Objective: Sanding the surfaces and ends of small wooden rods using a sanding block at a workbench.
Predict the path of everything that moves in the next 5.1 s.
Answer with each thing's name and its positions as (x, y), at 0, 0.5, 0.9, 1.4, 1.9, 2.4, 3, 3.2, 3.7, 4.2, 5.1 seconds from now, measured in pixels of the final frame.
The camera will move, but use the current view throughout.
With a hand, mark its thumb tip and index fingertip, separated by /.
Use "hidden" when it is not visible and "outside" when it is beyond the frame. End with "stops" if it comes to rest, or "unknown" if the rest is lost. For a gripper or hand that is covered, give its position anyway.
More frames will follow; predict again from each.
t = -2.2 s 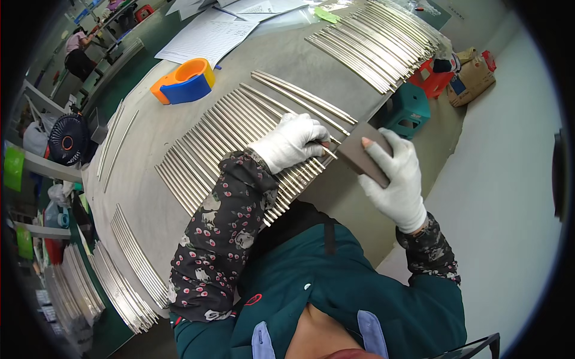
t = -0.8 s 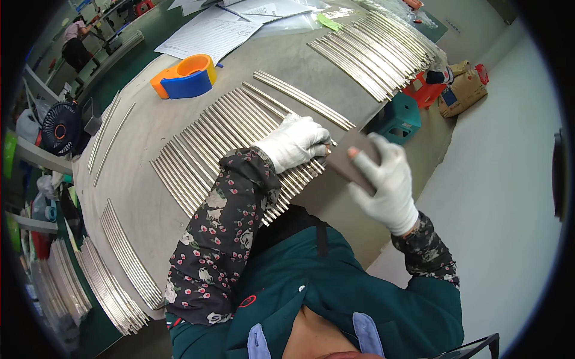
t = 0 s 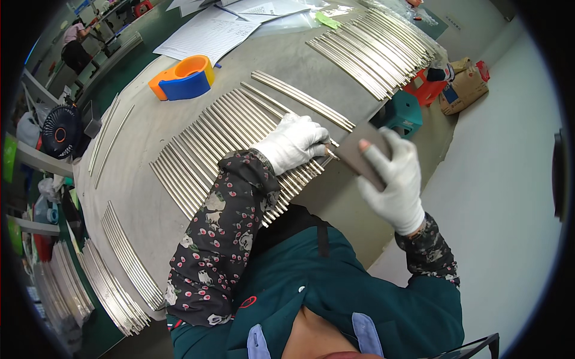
brown sanding block: (364, 154) (382, 141) (390, 140) (383, 153) (339, 174) (352, 157) (351, 157) (346, 165) (385, 149) (345, 169) (367, 151)
thin shiny rod: hidden hidden hidden (280, 128) (283, 123) (285, 121) (284, 121) (285, 121) (291, 114) stops
left hand: (322, 151)/(320, 145) (322, 155)/(322, 144) (322, 153)/(320, 145) (301, 168)/(301, 152) (320, 156)/(316, 146) (318, 154)/(315, 147) (318, 153)/(315, 147) (319, 153)/(315, 149) (303, 167)/(302, 152) (314, 157)/(312, 150) (317, 156)/(313, 148)
right hand: (364, 176)/(365, 144) (377, 160)/(383, 131) (385, 158)/(392, 129) (379, 173)/(385, 144) (340, 200)/(336, 169) (353, 178)/(353, 146) (347, 181)/(349, 148) (350, 185)/(350, 152) (379, 170)/(386, 141) (346, 195)/(344, 163) (362, 175)/(364, 143)

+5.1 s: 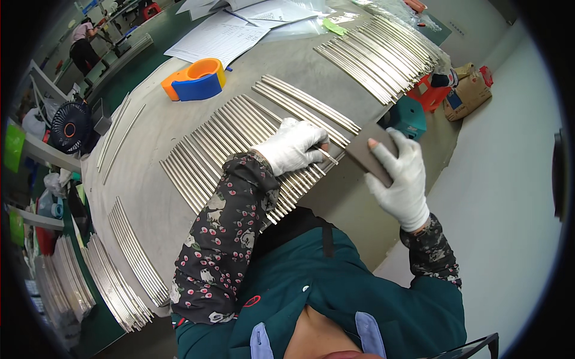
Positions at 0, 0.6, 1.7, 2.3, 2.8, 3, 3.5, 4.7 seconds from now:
brown sanding block: (373, 153) (384, 148) (343, 177) (360, 158) (383, 148) (385, 152) (372, 160) (368, 152)
thin shiny rod: hidden (279, 135) (288, 127) (288, 127) (291, 127) stops
left hand: (324, 158)/(320, 151) (321, 149)/(321, 141) (326, 153)/(314, 155) (322, 156)/(317, 152) (318, 152)/(317, 143) (302, 164)/(305, 149) (316, 163)/(311, 154) (318, 160)/(313, 157)
right hand: (368, 176)/(370, 145) (381, 168)/(387, 139) (351, 195)/(348, 163) (362, 180)/(362, 149) (380, 168)/(385, 139) (380, 172)/(388, 142) (368, 184)/(373, 152) (361, 179)/(364, 145)

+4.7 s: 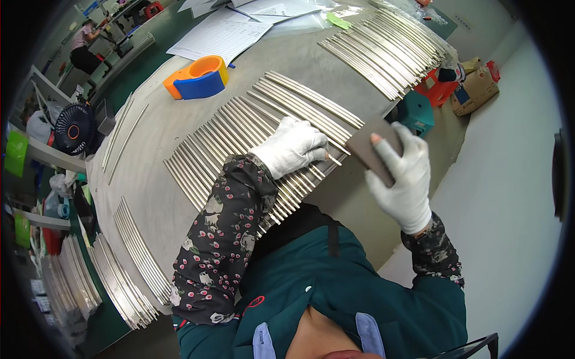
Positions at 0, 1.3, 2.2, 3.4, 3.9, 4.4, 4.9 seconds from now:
brown sanding block: (375, 150) (372, 148) (364, 155) (342, 185) (371, 152) (372, 151) (350, 171)
left hand: (325, 157)/(319, 154) (320, 156)/(315, 151) (320, 164)/(315, 154) (314, 168)/(310, 159) (317, 166)/(312, 158) (318, 163)/(314, 159) (321, 162)/(314, 160)
right hand: (368, 177)/(370, 143) (364, 174)/(366, 142) (361, 181)/(361, 149) (348, 207)/(345, 174) (360, 180)/(362, 148) (365, 177)/(367, 147) (361, 186)/(360, 156)

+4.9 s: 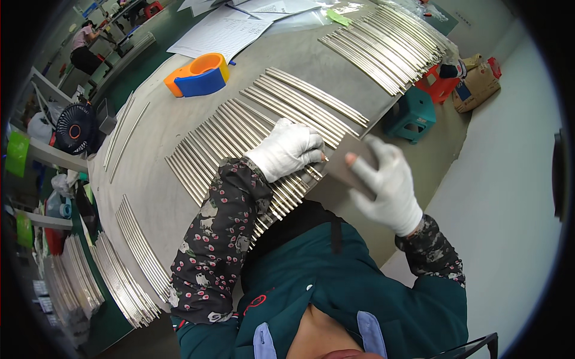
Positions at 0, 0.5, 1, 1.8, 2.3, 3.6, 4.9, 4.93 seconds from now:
brown sanding block: (352, 166) (383, 152) (336, 188) (377, 149) (344, 172) (374, 154) (375, 159) (376, 160)
row of thin shiny rods: (309, 105) (309, 105) (309, 105) (309, 105) (309, 105) (309, 111) (300, 118) (299, 118)
left hand: (323, 157)/(316, 156) (302, 169)/(302, 153) (316, 164)/(309, 158) (316, 165)/(311, 158) (317, 166)/(312, 159) (295, 131)/(303, 95) (323, 126)/(324, 109) (324, 125)/(324, 109)
right hand: (363, 182)/(361, 151) (381, 173)/(384, 141) (347, 208)/(340, 176) (373, 171)/(376, 138) (358, 189)/(353, 158) (375, 179)/(376, 149) (375, 183)/(375, 152) (376, 184)/(377, 153)

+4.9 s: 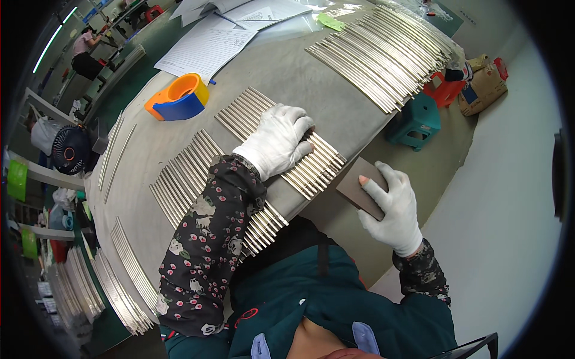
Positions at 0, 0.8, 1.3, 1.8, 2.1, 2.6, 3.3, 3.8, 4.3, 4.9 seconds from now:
brown sanding block: (363, 187) (365, 201) (355, 209) (307, 222) (312, 214) (323, 204) (383, 185) (378, 189) (302, 231) (309, 215)
thin shiny rod: (244, 178) (244, 178) (245, 174) (246, 161) (246, 160) (250, 159) (260, 154) (267, 149) stops
thin shiny rod: hidden hidden hidden hidden hidden hidden (245, 172) (245, 170) (247, 162) (249, 161)
left hand: (308, 147)/(309, 129) (284, 153)/(280, 138) (270, 201)/(271, 186) (288, 194)/(284, 182) (289, 192)/(286, 181) (292, 189)/(288, 180) (260, 158)/(255, 145) (269, 206)/(265, 189) (285, 201)/(278, 189) (283, 198)/(278, 187)
right hand: (363, 211)/(363, 180) (365, 223)/(366, 196) (358, 231)/(355, 203) (322, 235)/(313, 208) (329, 224)/(317, 198) (327, 229)/(317, 202) (380, 206)/(385, 176) (377, 209)/(381, 180) (315, 246)/(304, 221) (323, 229)/(316, 200)

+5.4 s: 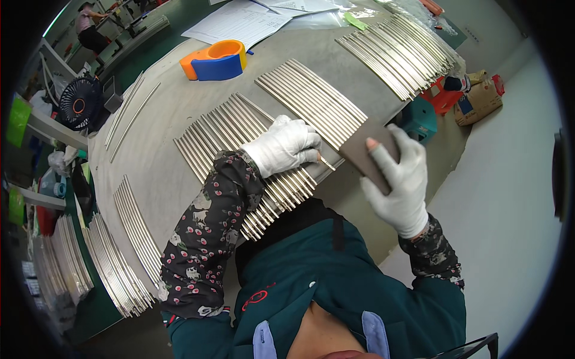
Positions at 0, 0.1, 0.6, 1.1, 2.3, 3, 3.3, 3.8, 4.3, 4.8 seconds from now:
brown sanding block: (371, 153) (345, 173) (403, 155) (398, 161) (379, 147) (365, 156) (380, 150) (380, 159) (324, 197) (323, 202)
thin shiny rod: (286, 129) (282, 128) (291, 122) (297, 118) (297, 118) (297, 118) (297, 118) hidden hidden hidden
thin shiny rod: hidden hidden (271, 142) (272, 140) (283, 134) (282, 133) (284, 134) (286, 127) stops
left hand: (319, 160)/(311, 156) (319, 160)/(310, 155) (286, 125)/(281, 106) (285, 162)/(288, 144) (312, 170)/(307, 160) (309, 162)/(307, 152) (312, 164)/(309, 153) (303, 151)/(306, 134) unknown
right hand: (363, 179)/(366, 146) (359, 183)/(359, 151) (396, 175)/(406, 145) (393, 182)/(401, 150) (366, 178)/(367, 145) (366, 176)/(368, 144) (368, 177)/(373, 144) (378, 180)/(383, 149) (336, 217)/(328, 186) (335, 219)/(324, 192)

